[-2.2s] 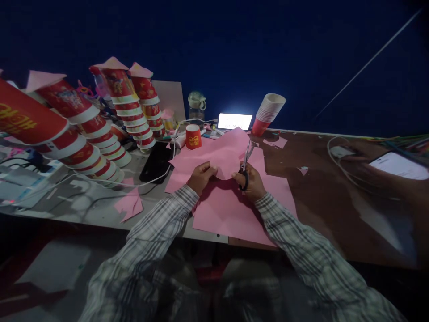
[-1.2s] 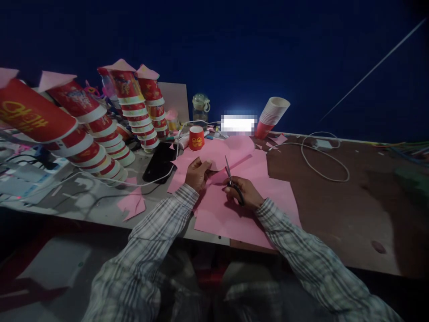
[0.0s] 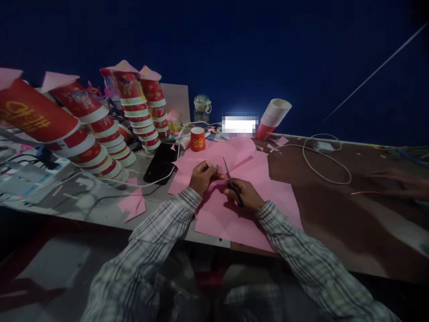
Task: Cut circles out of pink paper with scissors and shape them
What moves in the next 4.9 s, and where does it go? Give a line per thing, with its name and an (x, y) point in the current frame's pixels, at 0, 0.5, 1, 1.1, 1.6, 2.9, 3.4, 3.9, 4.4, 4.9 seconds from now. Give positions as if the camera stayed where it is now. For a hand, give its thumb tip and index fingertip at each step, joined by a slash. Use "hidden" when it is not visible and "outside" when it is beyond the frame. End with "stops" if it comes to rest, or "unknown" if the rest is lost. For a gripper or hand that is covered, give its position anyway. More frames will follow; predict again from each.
black-handled scissors: (231, 182) (231, 182) (231, 181) (231, 181) (230, 181) (230, 181) (230, 181) (231, 182) (231, 182) (238, 177)
pink paper circle: hidden hidden hidden hidden hidden hidden hidden hidden (216, 159) (207, 149)
left hand: (220, 165)/(212, 170) (221, 165)/(214, 169) (220, 165)/(213, 170) (220, 165)/(213, 170) (220, 165)/(214, 170) (219, 165)/(215, 169) (220, 165)/(215, 169) (220, 165)/(215, 169) (216, 162)/(207, 168) (205, 155)/(200, 161)
right hand: (222, 191)/(224, 189) (222, 191)/(224, 189) (221, 191)/(225, 189) (221, 191)/(225, 189) (221, 191)/(225, 189) (221, 191)/(226, 189) (221, 191)/(226, 189) (221, 190)/(226, 189) (223, 191)/(225, 188) (231, 185)/(237, 170)

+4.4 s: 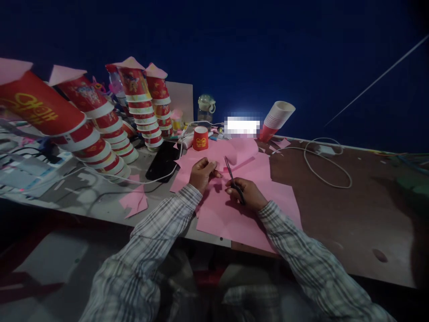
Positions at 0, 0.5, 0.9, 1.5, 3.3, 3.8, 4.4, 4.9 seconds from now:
black-handled scissors: (233, 182) (240, 177) (239, 182) (242, 176) (241, 172) (239, 168) (229, 163) (232, 165)
pink paper circle: (219, 157) (210, 148) (208, 148) (211, 150) (249, 199) (245, 192) (237, 183) (240, 194)
pink paper sheet with cut edge: (233, 158) (232, 160) (232, 159) (233, 157) (221, 156) stops
left hand: (220, 161)/(210, 167) (208, 153)/(203, 160) (204, 154)/(200, 157) (209, 155)/(202, 160) (239, 196)/(236, 197) (234, 188)/(234, 191) (232, 182)/(231, 184) (234, 191)/(232, 191)
right hand: (225, 190)/(226, 187) (233, 185)/(239, 170) (235, 189)/(241, 170) (233, 180)/(238, 172) (233, 180)/(234, 173) (234, 183)/(231, 175) (240, 177)/(231, 175) (236, 177)/(233, 178)

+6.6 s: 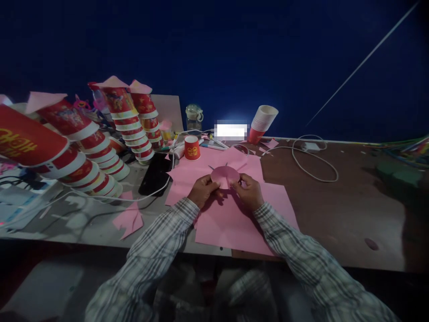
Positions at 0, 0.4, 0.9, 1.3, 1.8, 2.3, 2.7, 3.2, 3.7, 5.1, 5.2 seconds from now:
black-handled scissors: (225, 176) (225, 176) (225, 176) (225, 176) (225, 176) (225, 176) (225, 176) (225, 176) (225, 176) (217, 166) (217, 165)
pink paper circle: (225, 177) (222, 181) (220, 181) (216, 176) (213, 174) (211, 174) (208, 170) (225, 159) (228, 158) (228, 181) (227, 183)
left hand: (224, 183)/(221, 182) (228, 187)/(224, 192) (225, 185)/(224, 186) (223, 184)/(219, 182) (217, 179)/(214, 183) (215, 178)/(213, 182) (212, 174)/(211, 181) (210, 176)/(209, 172) (213, 188)/(211, 178) (209, 174)/(206, 164) (211, 175)/(207, 166)
right hand: (233, 181)/(233, 183) (231, 182)/(230, 176) (229, 188)/(229, 174) (237, 174)/(237, 167) (220, 148)/(219, 148) (218, 151)/(217, 150) (219, 152)/(217, 153) (229, 157)/(229, 151) (233, 157)/(233, 151) (233, 175)/(232, 174) (231, 176)/(230, 174)

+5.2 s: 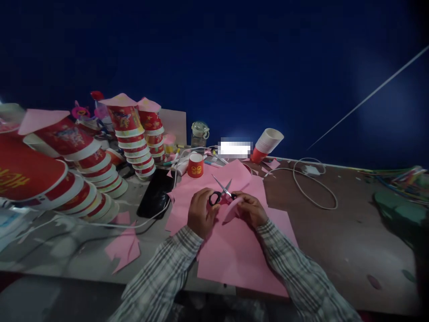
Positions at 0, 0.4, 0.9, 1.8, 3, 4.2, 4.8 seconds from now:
black-handled scissors: (225, 191) (241, 184) (249, 179) (250, 187) (278, 191) (231, 201) (231, 201)
pink paper circle: (233, 209) (248, 199) (253, 193) (259, 197) (292, 206) (242, 213) (240, 205)
pink paper sheet with cut edge: (216, 182) (218, 184) (215, 188) (217, 188) (220, 196) (212, 189) (212, 189)
left hand: (218, 203)/(214, 192) (217, 203)/(215, 191) (218, 215)/(215, 201) (211, 206)/(203, 187) (236, 235)/(232, 224) (231, 224)/(230, 223) (229, 218)/(230, 212)
right hand: (238, 203)/(236, 199) (252, 193)/(251, 191) (261, 187)/(262, 185) (261, 190)/(259, 186) (293, 197)/(288, 196) (242, 203)/(241, 204) (245, 195)/(245, 195)

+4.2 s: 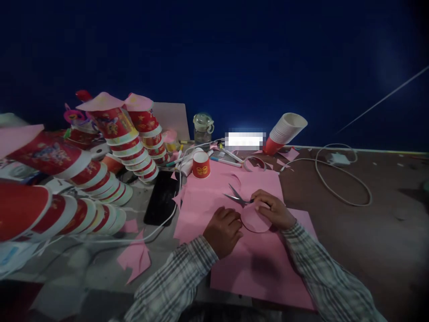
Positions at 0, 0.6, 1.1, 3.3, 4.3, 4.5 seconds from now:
pink paper circle: (256, 217) (255, 210) (243, 221) (233, 212) (231, 212) (231, 215)
left hand: (244, 231)/(243, 228) (241, 225)/(242, 218) (236, 213)/(229, 213) (242, 218)/(232, 218) (236, 215)/(226, 223) (237, 215)/(228, 223)
right hand: (256, 206)/(254, 207) (260, 199)/(260, 199) (247, 210)/(244, 198) unknown

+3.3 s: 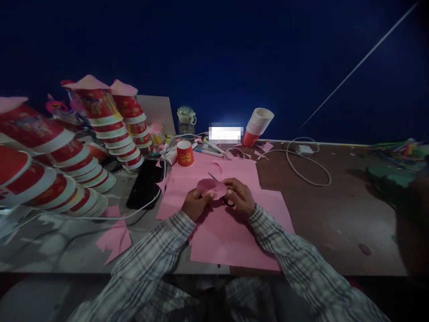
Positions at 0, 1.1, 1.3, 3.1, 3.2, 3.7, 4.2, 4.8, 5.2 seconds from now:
pink paper circle: (211, 189) (208, 187) (208, 189) (208, 187) (208, 186) (207, 183) (216, 197) (226, 215) (229, 262)
white glue stick: hidden hidden hidden hidden (202, 143) (241, 157) (244, 177) (246, 177) (242, 180)
left hand: (218, 193)/(212, 197) (213, 190)/(205, 199) (214, 190)/(206, 199) (208, 188)/(205, 201) (208, 189)/(205, 202) (213, 192)/(209, 191) unknown

